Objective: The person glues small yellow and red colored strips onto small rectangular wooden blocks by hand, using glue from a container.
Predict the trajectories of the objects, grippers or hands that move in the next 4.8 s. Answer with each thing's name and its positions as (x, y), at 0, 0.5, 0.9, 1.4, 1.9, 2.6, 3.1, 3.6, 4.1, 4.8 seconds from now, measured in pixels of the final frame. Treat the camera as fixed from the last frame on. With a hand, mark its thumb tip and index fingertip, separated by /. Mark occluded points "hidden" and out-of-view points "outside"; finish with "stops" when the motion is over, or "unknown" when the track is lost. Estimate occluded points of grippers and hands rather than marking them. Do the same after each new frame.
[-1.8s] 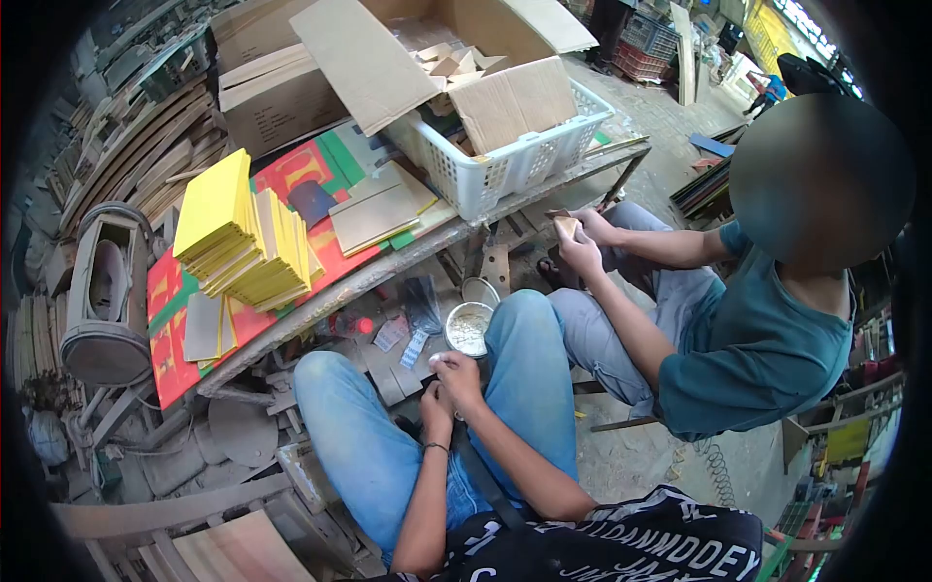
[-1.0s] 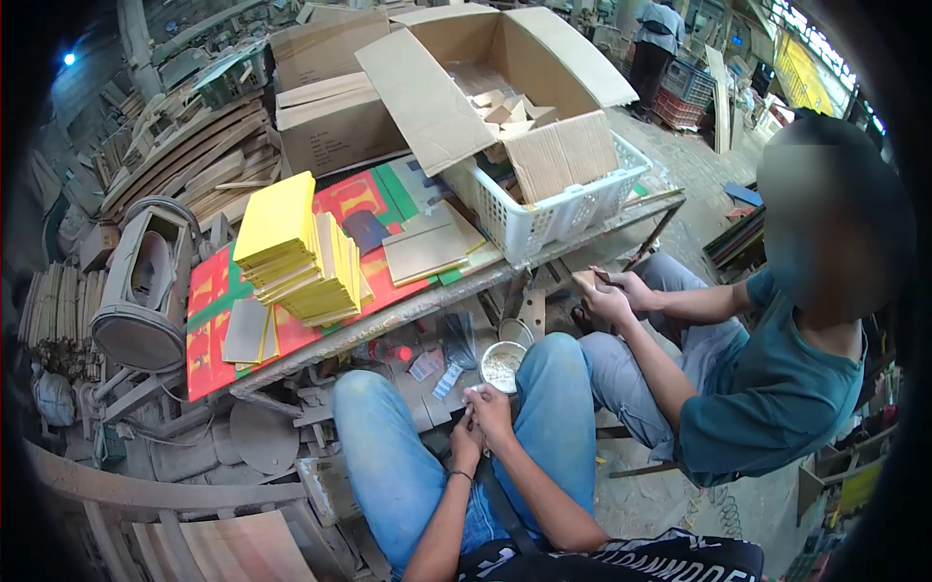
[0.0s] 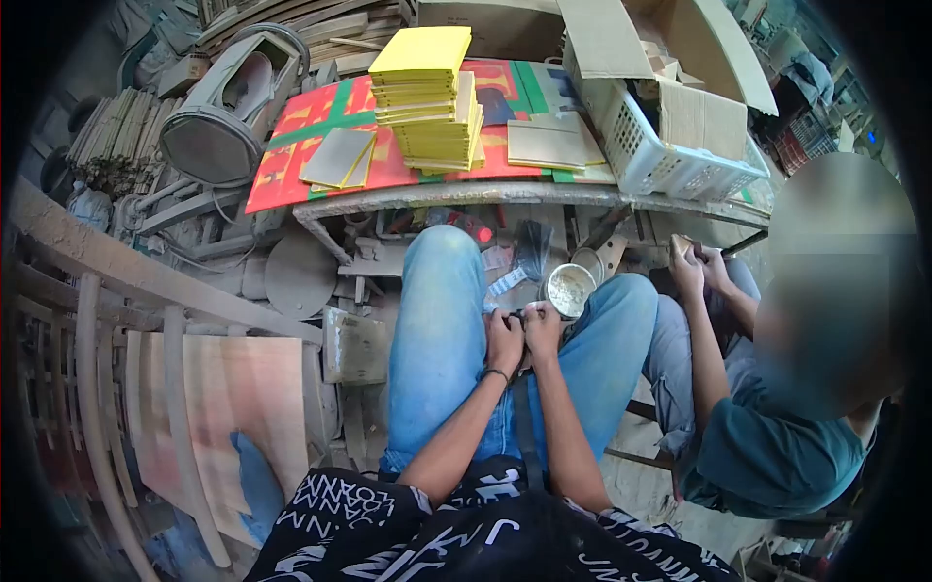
blue-and-white printed sandpaper piece: (536, 307) hidden hidden hidden hidden (546, 288) (585, 276) (566, 281) (555, 352) (623, 375)
small blue-and-white sandpaper scrap: hidden hidden hidden hidden hidden hidden hidden (388, 154) (307, 148) (307, 147)
left hand: (511, 315)/(508, 315) (516, 330)/(503, 326) (493, 323)/(476, 318) (494, 313)/(472, 311) (475, 286)/(471, 290) (444, 288)/(458, 318) (441, 290)/(458, 302) (379, 143)/(392, 139) (358, 160)/(320, 138) (355, 169)/(320, 136)
right hand: (529, 303)/(527, 307) (527, 312)/(528, 326) (546, 313)/(542, 327) (543, 341)/(553, 326) (546, 331)/(581, 312) (559, 303)/(556, 298) (585, 293)/(577, 275) (576, 284)/(576, 272) (567, 318)/(561, 299) (620, 349)/(606, 314)

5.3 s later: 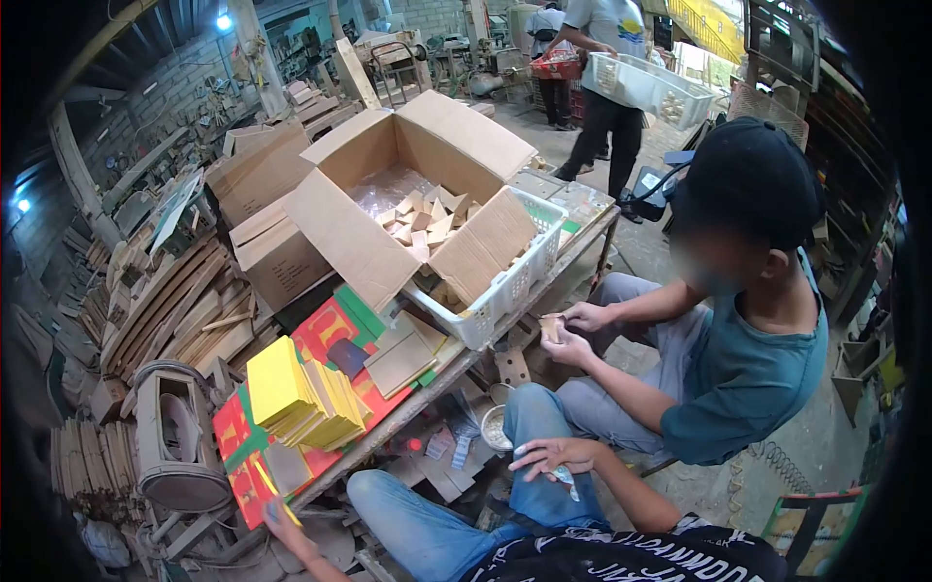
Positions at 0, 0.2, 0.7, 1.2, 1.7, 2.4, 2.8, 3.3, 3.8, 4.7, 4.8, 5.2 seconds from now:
grey board with yellow edges: (284, 514) (358, 514) (346, 508) (365, 507) (380, 511) stops
small blue-and-white sandpaper scrap: (314, 514) (344, 534) (329, 526) (343, 527) (354, 530) (358, 549) (357, 549) (360, 550) hidden hidden hidden hidden
left hand: (278, 499)/(272, 499) (367, 525)/(344, 527) (377, 522)/(340, 519) (396, 526)/(353, 513) (400, 533)/(370, 516) (364, 540)/(359, 537) (364, 543)/(361, 542) (366, 544)/(365, 545) stops

